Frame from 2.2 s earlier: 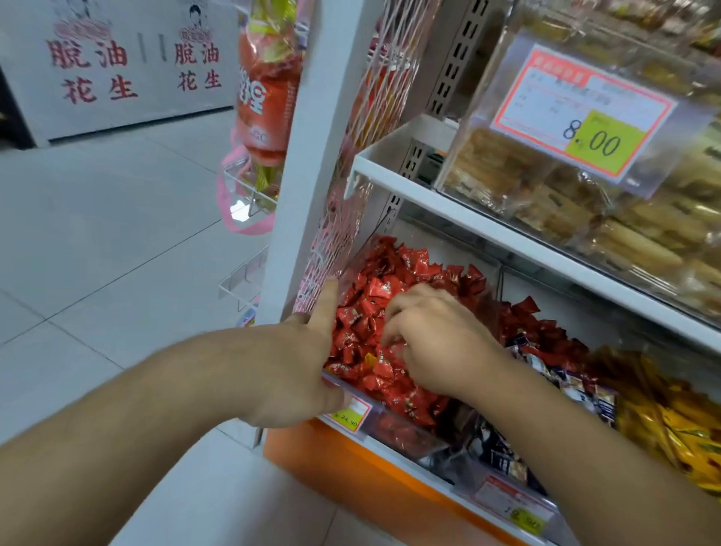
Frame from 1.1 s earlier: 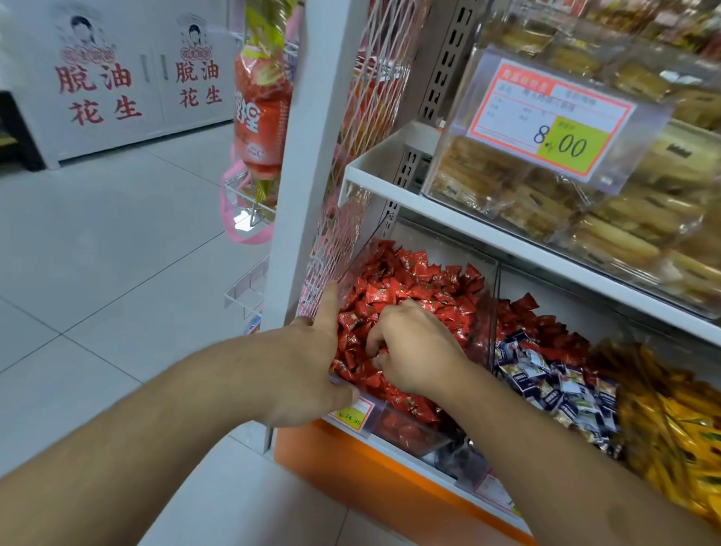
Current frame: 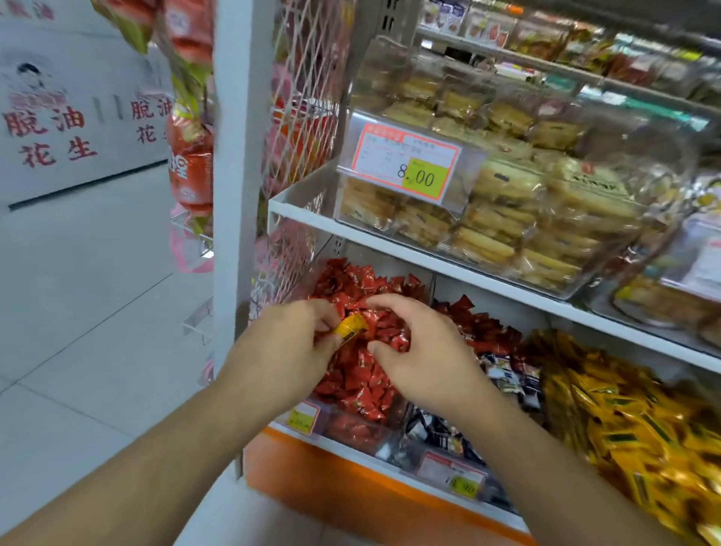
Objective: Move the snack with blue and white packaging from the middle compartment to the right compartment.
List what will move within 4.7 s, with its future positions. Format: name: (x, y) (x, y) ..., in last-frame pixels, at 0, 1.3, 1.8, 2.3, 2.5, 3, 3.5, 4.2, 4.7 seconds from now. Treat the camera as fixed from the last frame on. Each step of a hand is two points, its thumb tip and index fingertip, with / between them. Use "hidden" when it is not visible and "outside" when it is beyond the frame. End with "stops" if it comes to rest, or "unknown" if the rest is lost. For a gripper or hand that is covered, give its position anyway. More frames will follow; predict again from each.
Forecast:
yellow wrapped candy: hidden hidden hidden (320, 337) (364, 337) (564, 382) hidden hidden hidden
left hand: (338, 332)/(339, 325) (358, 351)/(352, 281) unknown
right hand: (369, 339)/(366, 297) (489, 370)/(500, 319) (299, 380)/(281, 361) (334, 323)/(336, 324) (382, 329)/(384, 331) (567, 401)/(574, 384) (539, 379)/(534, 342) (419, 376)/(406, 338) (418, 379)/(405, 350)

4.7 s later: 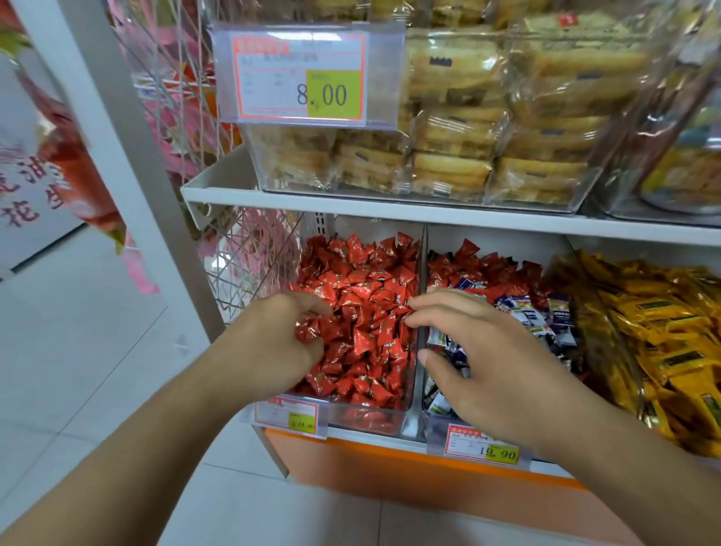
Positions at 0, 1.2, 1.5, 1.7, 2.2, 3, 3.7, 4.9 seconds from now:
blue and white wrapped candy: hidden hidden hidden hidden (339, 328) (351, 301) hidden hidden
left hand: (319, 339)/(335, 305) (338, 370)/(353, 358) (347, 324)/(362, 313) (340, 333)/(344, 340) (333, 333)/(345, 310) (332, 292)/(336, 292) (393, 368)/(403, 309) (353, 352)/(367, 336)
right hand: (420, 350)/(400, 321) (422, 349)/(407, 325) (422, 349)/(406, 330) (422, 350)/(405, 328) (422, 349)/(404, 329) (426, 342)/(401, 292) (451, 342)/(437, 276) (417, 363)/(392, 333)

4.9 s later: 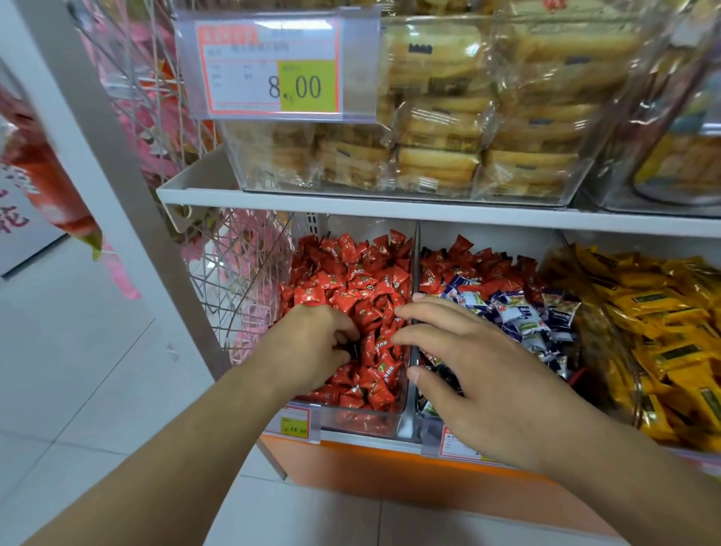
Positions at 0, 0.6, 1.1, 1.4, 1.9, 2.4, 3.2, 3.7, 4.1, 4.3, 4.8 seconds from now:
left hand: (346, 353)/(360, 336) (362, 294)/(361, 298) (392, 376)/(398, 326) (383, 377)/(398, 357) (350, 345)/(350, 306) (360, 361)/(376, 336) (348, 372)/(358, 346) (335, 325)/(342, 308) (361, 366)/(368, 354) (327, 356)/(338, 349) (348, 355)/(351, 356)
right hand: (409, 364)/(383, 334) (409, 346)/(404, 276) (473, 328)/(465, 275) (410, 351)/(383, 311) (415, 351)/(384, 328) (413, 358)/(386, 331) stops

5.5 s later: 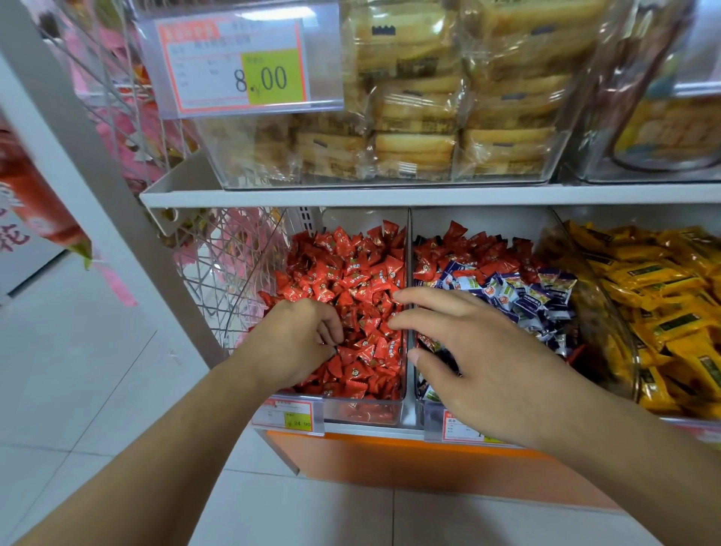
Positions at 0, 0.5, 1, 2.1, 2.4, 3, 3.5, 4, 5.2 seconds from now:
blue and white wrapped candy: hidden (365, 311) (645, 263) (685, 300) stops
left hand: (326, 351)/(339, 343) (350, 298)/(344, 288) (412, 310)/(420, 297) (340, 321)/(335, 315) (329, 317)/(335, 308) (339, 365)/(347, 301) (330, 300)/(336, 290) (331, 333)/(349, 303) (346, 319)/(355, 280)
right hand: (410, 345)/(380, 318) (408, 344)/(391, 275) (662, 278)/(670, 255) (418, 346)/(386, 306) (420, 347)/(388, 307) (422, 348)/(387, 307) (424, 348)/(388, 307) (425, 350)/(389, 308) (431, 355)/(389, 309)

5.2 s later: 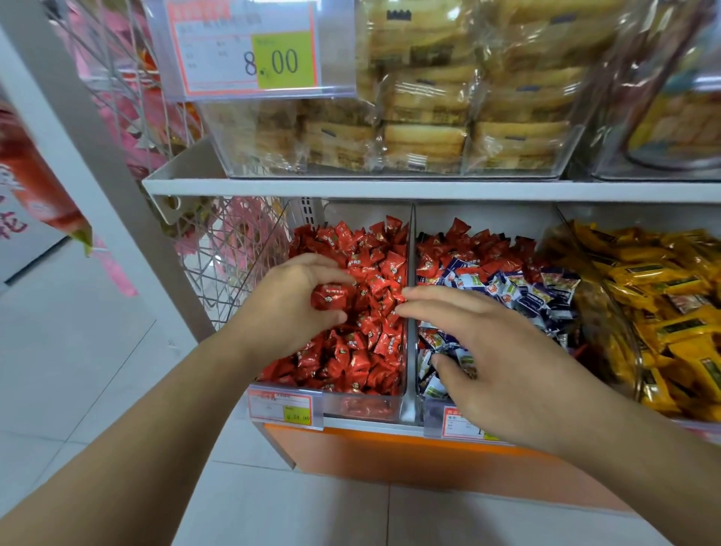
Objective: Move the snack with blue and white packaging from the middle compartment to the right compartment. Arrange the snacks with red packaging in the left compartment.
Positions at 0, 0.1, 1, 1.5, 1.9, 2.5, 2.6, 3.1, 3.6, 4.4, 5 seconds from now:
red wrapped candy: hidden hidden hidden hidden hidden hidden (461, 251) (450, 254) (329, 268) hidden hidden
bunch of red wrapped candies: hidden hidden hidden hidden hidden (455, 252) (467, 249) (484, 250) (406, 265) hidden hidden
left hand: (347, 314)/(358, 275) (356, 347)/(371, 290) (348, 316)/(357, 291) (433, 326)/(426, 256) (433, 327)/(424, 258) (435, 330)/(426, 257) (436, 331)/(426, 258) (435, 275)/(422, 232) (340, 274)/(336, 255) (427, 314)/(417, 245) (429, 317)/(418, 249)
right hand: (433, 351)/(392, 304) (435, 352)/(392, 304) (443, 351)/(396, 301) (483, 341)/(471, 287) (497, 333)/(478, 283) (442, 260)/(434, 246) (452, 257)/(442, 248) (468, 262)/(463, 244) (407, 268)/(396, 243) (455, 301)/(436, 283) (432, 270)/(425, 257)

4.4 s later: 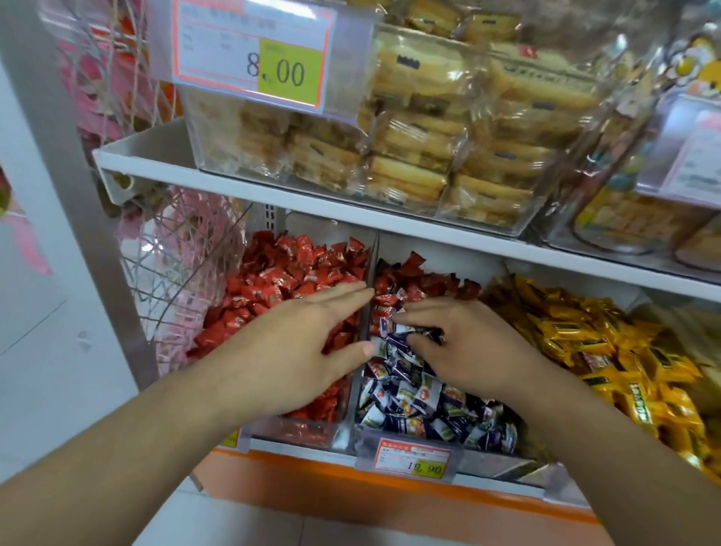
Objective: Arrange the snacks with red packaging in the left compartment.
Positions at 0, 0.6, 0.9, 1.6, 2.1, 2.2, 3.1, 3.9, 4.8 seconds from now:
red wrapped candy: hidden (396, 294) (397, 273) hidden hidden hidden hidden hidden hidden
bunch of red wrapped candies: hidden hidden hidden hidden (418, 269) (419, 272) (419, 286) (327, 303) hidden
left hand: (379, 343)/(379, 273) (381, 346)/(380, 277) (378, 335)/(376, 274) (318, 290)/(327, 253) (378, 336)/(382, 268) (377, 335)/(381, 268) (388, 311)/(380, 259) (280, 273)/(291, 248) (380, 350)/(386, 288)
right hand: (405, 332)/(390, 312) (387, 298)/(382, 285) (406, 275)/(405, 264) (383, 279)/(370, 250) (406, 277)/(407, 246) (406, 279)/(406, 254) (422, 281)/(415, 272) (315, 298)/(318, 245) (385, 296)/(378, 271)

